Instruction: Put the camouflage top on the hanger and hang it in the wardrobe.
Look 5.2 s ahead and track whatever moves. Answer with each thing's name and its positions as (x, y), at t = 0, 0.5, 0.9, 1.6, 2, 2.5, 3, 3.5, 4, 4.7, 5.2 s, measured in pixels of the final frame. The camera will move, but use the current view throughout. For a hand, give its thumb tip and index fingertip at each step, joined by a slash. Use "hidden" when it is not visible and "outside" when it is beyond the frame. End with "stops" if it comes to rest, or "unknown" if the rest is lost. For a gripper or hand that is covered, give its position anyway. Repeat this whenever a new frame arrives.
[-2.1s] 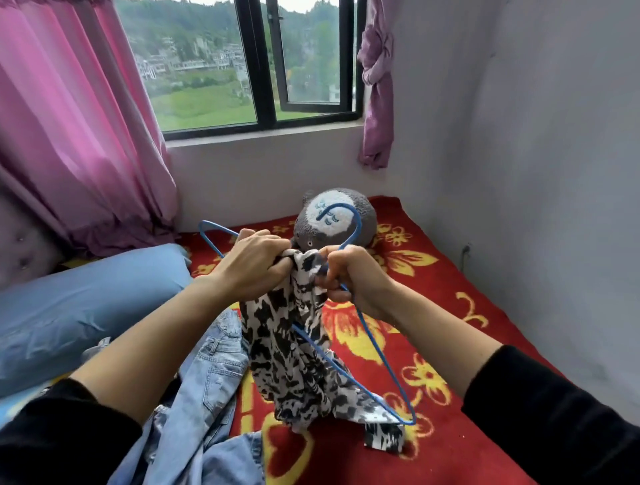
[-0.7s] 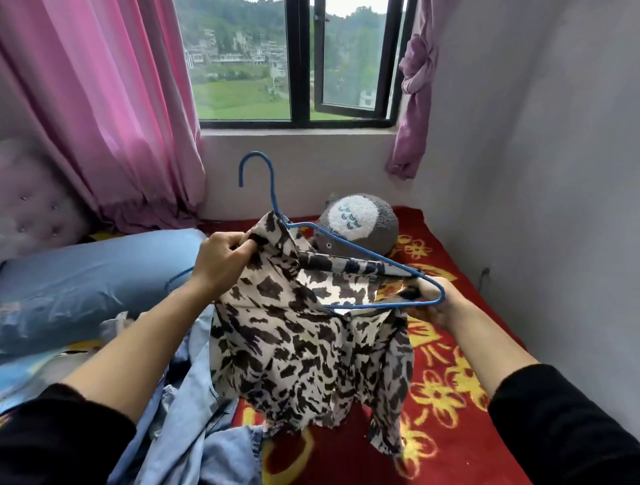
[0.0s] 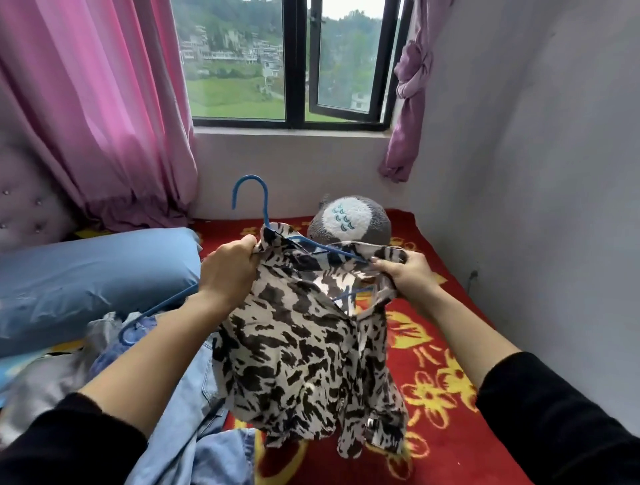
camouflage top: (300, 345) (280, 325) (239, 297) outside hidden hidden hidden hidden hidden hidden hidden
blue hanger: (280, 270) (260, 229) (236, 182) outside hidden hidden hidden hidden hidden hidden hidden
left hand: (261, 240)/(251, 254) (232, 209)/(222, 231) (166, 166)/(159, 141) unknown
right hand: (372, 264)/(373, 263) (360, 242)/(357, 203) (297, 141)/(303, 166) unknown

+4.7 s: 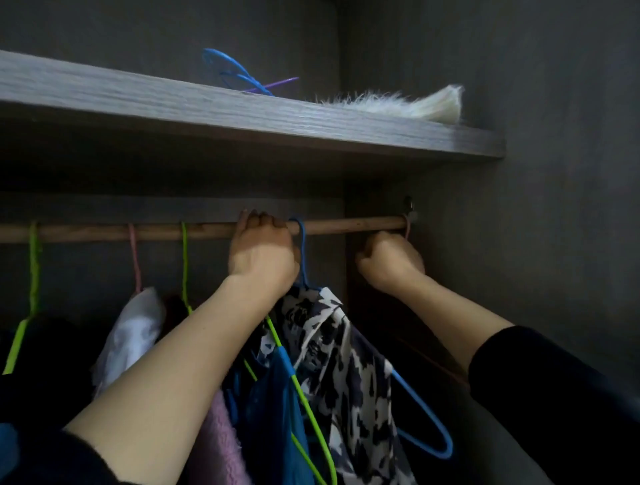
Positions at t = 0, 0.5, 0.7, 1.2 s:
pink hanger: (410, 295) (406, 298) (395, 301) (525, 415)
left hand: (294, 237)/(278, 221) (294, 243)/(276, 225) (294, 249)/(277, 225) (384, 274)/(368, 243)
right hand: (358, 254)/(366, 252) (381, 248)/(382, 254) (369, 246)/(368, 253) (490, 334)/(480, 352)

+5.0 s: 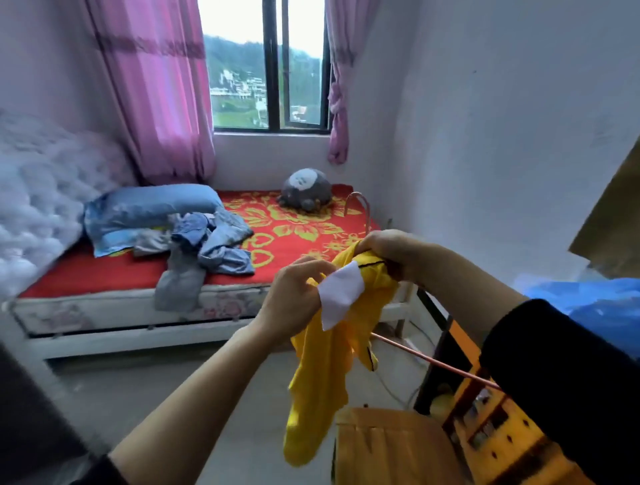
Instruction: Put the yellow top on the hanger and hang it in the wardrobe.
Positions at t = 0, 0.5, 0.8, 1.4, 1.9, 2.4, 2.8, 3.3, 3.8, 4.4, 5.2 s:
pink hanger: (380, 300) (245, 299) (210, 289) (222, 250) (257, 228) (251, 274) (199, 285) (189, 273) (154, 234) (127, 227) (107, 250)
yellow polo top: (335, 335) (196, 341) (134, 350) (170, 299) (166, 309) (128, 321) (141, 320) (157, 332) (133, 328) (118, 324) (111, 329)
left hand: (324, 287)/(341, 272) (201, 223)/(199, 241) (144, 247)/(143, 253) (94, 266)/(105, 275) (162, 199)/(165, 218) (129, 201)/(121, 220) (147, 201)/(134, 226) (171, 252)/(169, 249) (132, 216)/(130, 221) (86, 205)/(94, 224) (61, 231)/(52, 255)
right hand: (353, 256)/(353, 260) (221, 238)/(228, 249) (172, 251)/(178, 254) (199, 212)/(206, 217) (265, 202)/(255, 211) (254, 255)/(249, 264) (174, 261)/(171, 272) (187, 247)/(186, 245) (196, 283)/(213, 296) (183, 312)/(197, 312) (229, 218)/(231, 222)

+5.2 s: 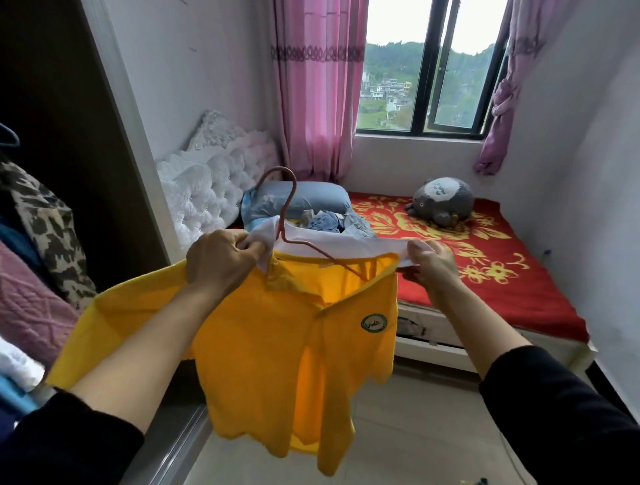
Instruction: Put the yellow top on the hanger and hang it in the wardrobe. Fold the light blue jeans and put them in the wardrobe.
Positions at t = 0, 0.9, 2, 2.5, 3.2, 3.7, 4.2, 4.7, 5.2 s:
pink hanger: (290, 260) (308, 199) (264, 159) (148, 136) (2, 70) outside outside outside hidden
yellow polo top: (280, 340) (314, 314) (316, 266) (224, 225) (98, 157) (53, 139) (74, 165) stops
left hand: (261, 237)/(249, 258) (250, 201)/(254, 206) (267, 239)/(274, 236) (67, 151)/(78, 151) outside outside outside (75, 124)/(64, 108) (288, 192)/(287, 185)
right hand: (409, 243)/(408, 246) (367, 206)/(365, 187) (245, 117)/(253, 135) (124, 98)/(134, 110) outside outside outside (108, 131)/(107, 115) (303, 201)/(306, 193)

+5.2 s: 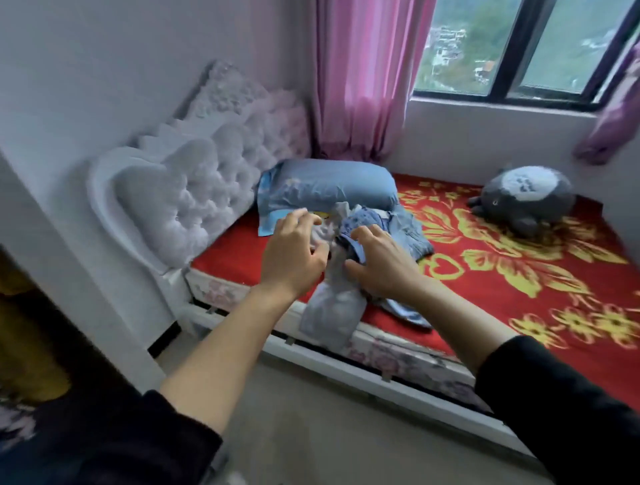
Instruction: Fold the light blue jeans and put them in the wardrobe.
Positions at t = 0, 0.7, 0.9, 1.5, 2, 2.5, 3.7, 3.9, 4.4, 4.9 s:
light blue ripped jeans: (408, 238) (408, 238) (408, 238) (410, 234) (430, 241) (496, 239) (528, 182) (533, 168) (583, 93) (569, 189)
left hand: (318, 242)/(317, 222) (397, 236)/(395, 233) (394, 237)/(393, 236) (405, 262)/(403, 259) (415, 228)/(416, 226) (503, 243)/(506, 235) (485, 123)/(473, 125) (517, 107)/(519, 105) (558, 33)/(560, 36) (517, 175)/(514, 172)
right hand: (347, 258)/(353, 237) (424, 242)/(427, 237) (420, 245)/(423, 242) (404, 244)/(425, 250) (462, 242)/(457, 234) (547, 250)/(525, 251) (622, 136)/(623, 136) (610, 128)/(605, 136) outside (632, 174)/(635, 185)

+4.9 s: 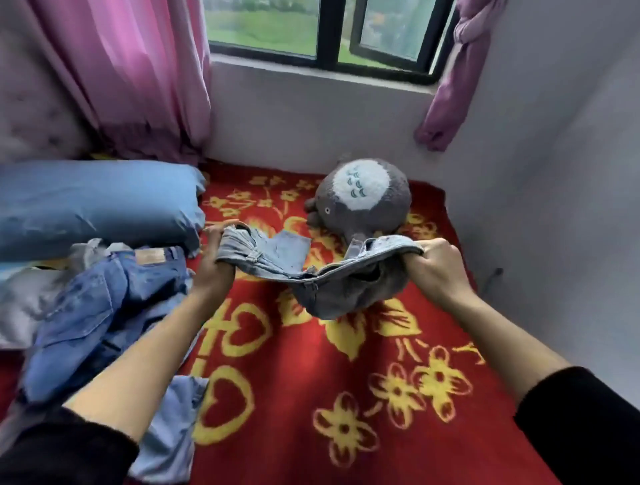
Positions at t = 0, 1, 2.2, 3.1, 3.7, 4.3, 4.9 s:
light blue ripped jeans: (325, 270) (296, 411) (250, 377) (270, 350) (267, 338) (258, 355) (252, 381)
left hand: (240, 246)/(247, 233) outside (193, 483)/(192, 481) (255, 338)/(257, 338) (237, 329)/(238, 329) (217, 417)/(210, 391) outside
right hand: (406, 253)/(411, 273) (380, 464)/(382, 458) (215, 410)/(223, 399) (328, 279)/(336, 281) (259, 277)/(265, 266) (251, 395)/(254, 361) outside

